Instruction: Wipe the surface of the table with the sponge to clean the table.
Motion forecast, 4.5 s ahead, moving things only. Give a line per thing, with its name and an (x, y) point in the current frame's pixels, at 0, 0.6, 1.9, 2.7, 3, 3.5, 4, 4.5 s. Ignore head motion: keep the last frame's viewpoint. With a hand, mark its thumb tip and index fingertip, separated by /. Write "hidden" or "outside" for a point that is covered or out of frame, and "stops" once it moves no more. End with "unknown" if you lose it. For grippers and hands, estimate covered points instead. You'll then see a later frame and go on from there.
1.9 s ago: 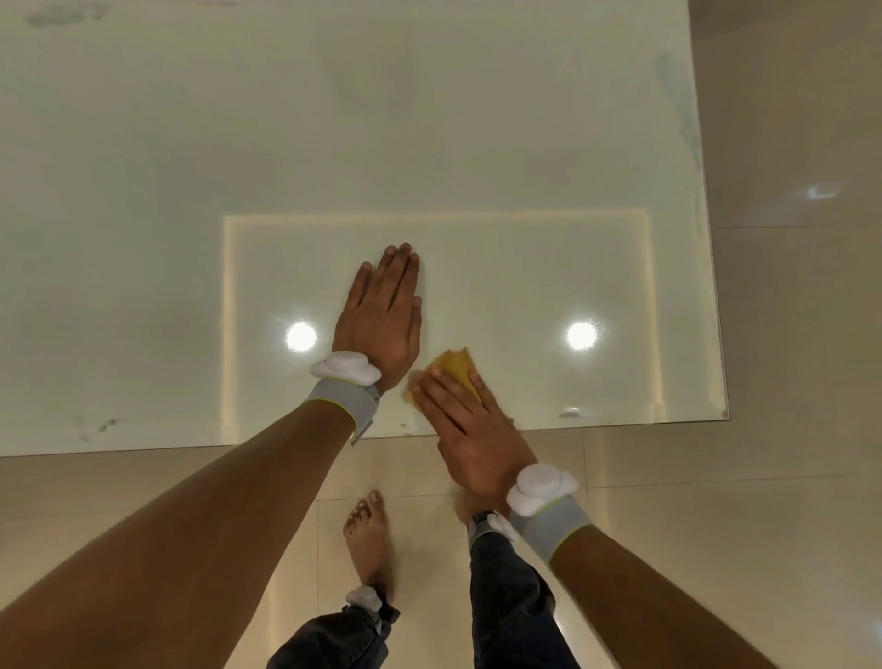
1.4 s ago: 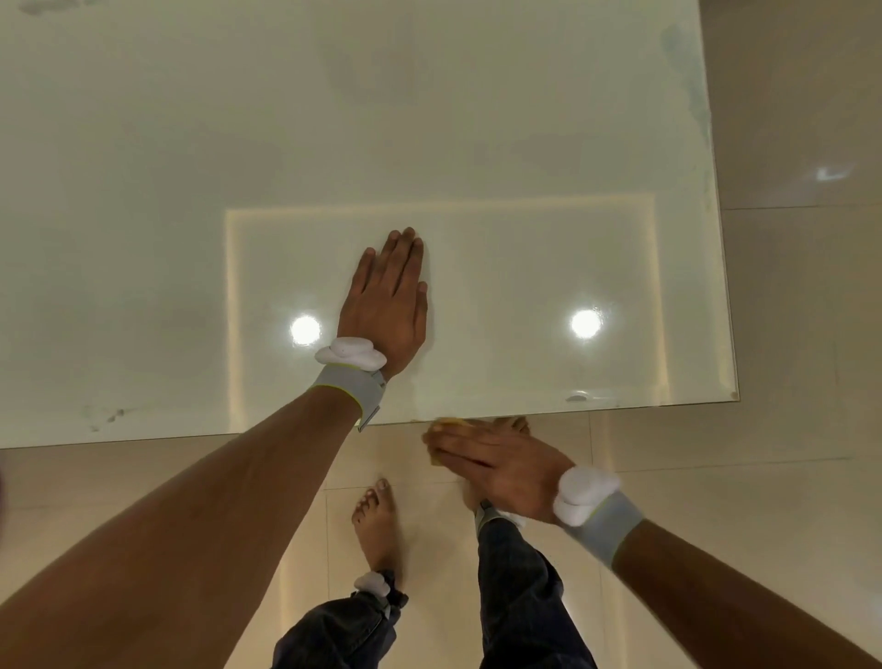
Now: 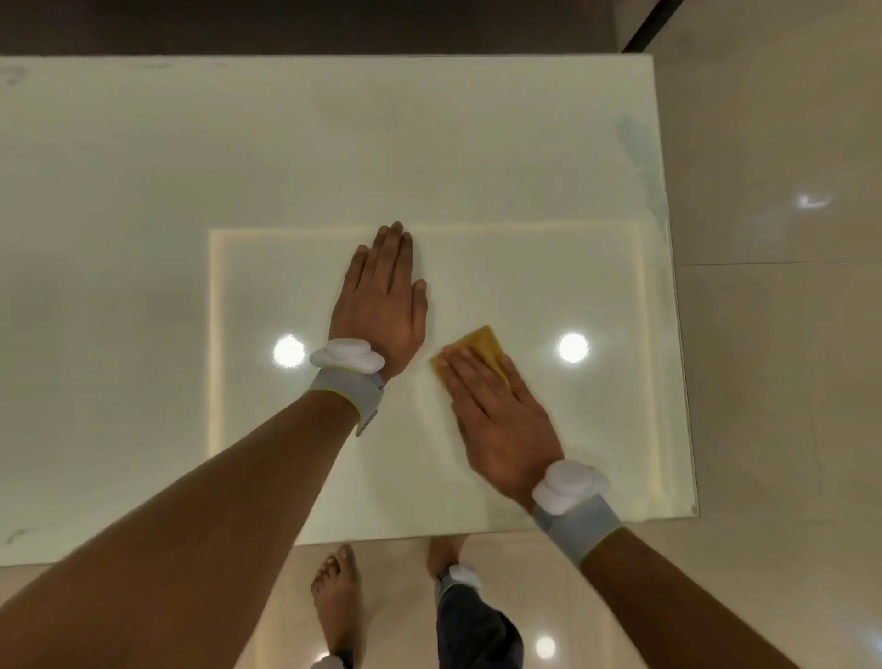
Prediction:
yellow sponge cloth: (473, 363) (573, 207) (537, 71) (550, 125) (585, 49) (569, 75) (539, 111) (515, 193)
left hand: (413, 278)/(398, 236) (404, 249)/(390, 213) (396, 167)/(385, 131) (461, 154)/(449, 121) (488, 154)/(473, 114) (485, 153)/(471, 116) (487, 147)/(477, 115) (458, 167)/(455, 126)
right hand: (482, 384)/(473, 339) (536, 231)/(539, 187) (512, 98)/(518, 60) (540, 158)/(528, 121) (551, 88)/(553, 63) (548, 102)/(548, 69) (534, 145)/(539, 113) (500, 231)/(497, 189)

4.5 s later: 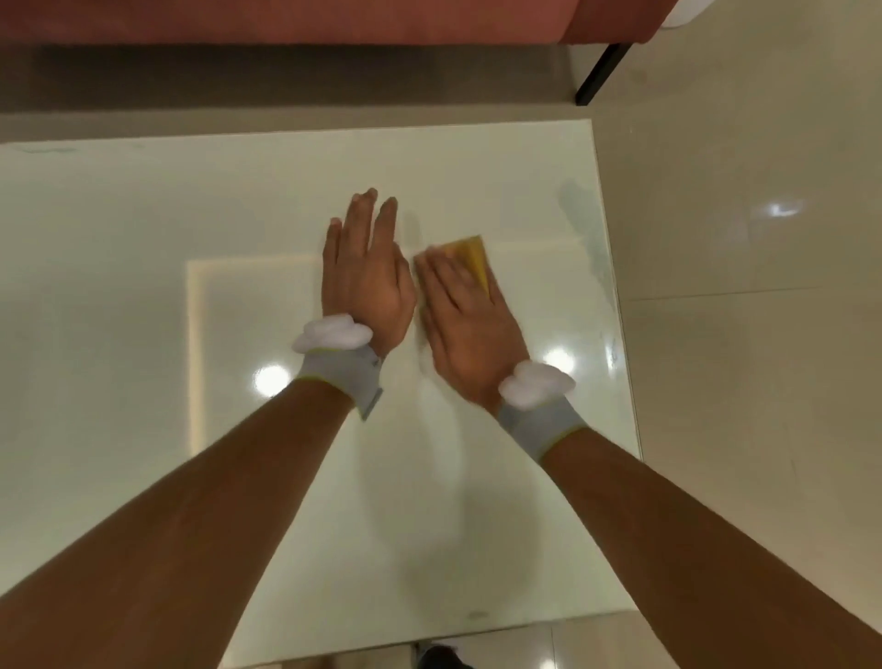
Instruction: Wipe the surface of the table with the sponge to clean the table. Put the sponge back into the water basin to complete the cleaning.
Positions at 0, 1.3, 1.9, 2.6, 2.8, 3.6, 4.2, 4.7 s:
yellow sponge cloth: (453, 270) (585, 330) (473, 435) (623, 436) (490, 396) (615, 552) (597, 530) (569, 515)
left hand: (389, 250)/(386, 206) (385, 332)/(378, 287) (364, 456)/(352, 403) (353, 460)/(351, 405) (355, 461)/(354, 404) (432, 474)/(436, 425) (445, 482)/(453, 428) (434, 491)/(433, 438)
right hand: (439, 311)/(436, 265) (507, 344)/(541, 307) (436, 478)/(444, 422) (586, 431)/(621, 396) (451, 416)/(466, 367) (573, 559)/(578, 505) (557, 532)/(578, 480) (560, 531)/(587, 484)

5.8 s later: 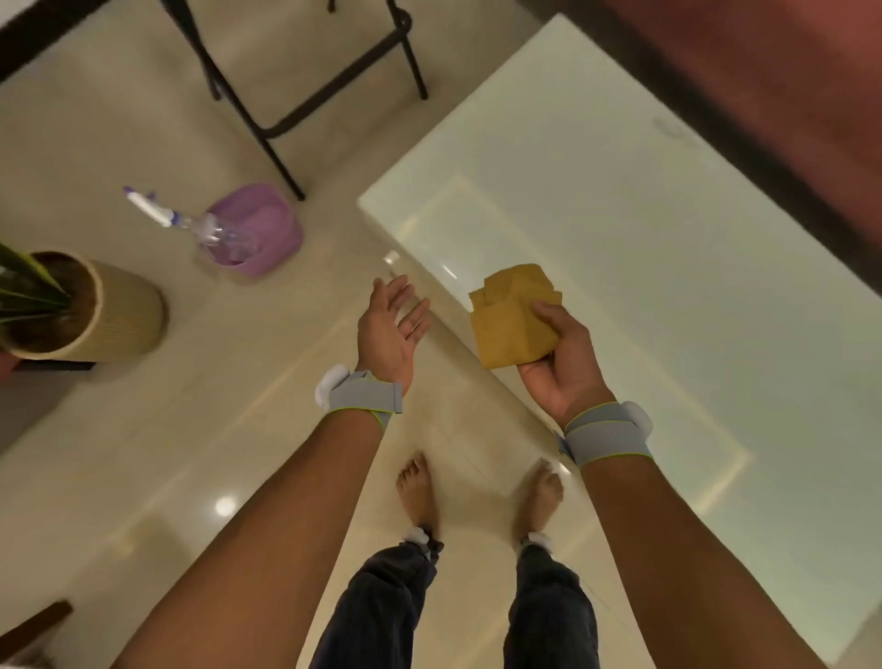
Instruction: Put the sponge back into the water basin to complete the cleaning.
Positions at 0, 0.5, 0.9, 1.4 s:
yellow sponge cloth: (514, 316) (310, 244) (215, 189) (203, 185)
left hand: (381, 281)/(411, 279) (190, 237)/(212, 235) (117, 203)/(136, 203) (131, 195)/(138, 192)
right hand: (534, 303)/(522, 291) (313, 229)/(313, 215) (213, 165)/(210, 157) (194, 178)/(202, 164)

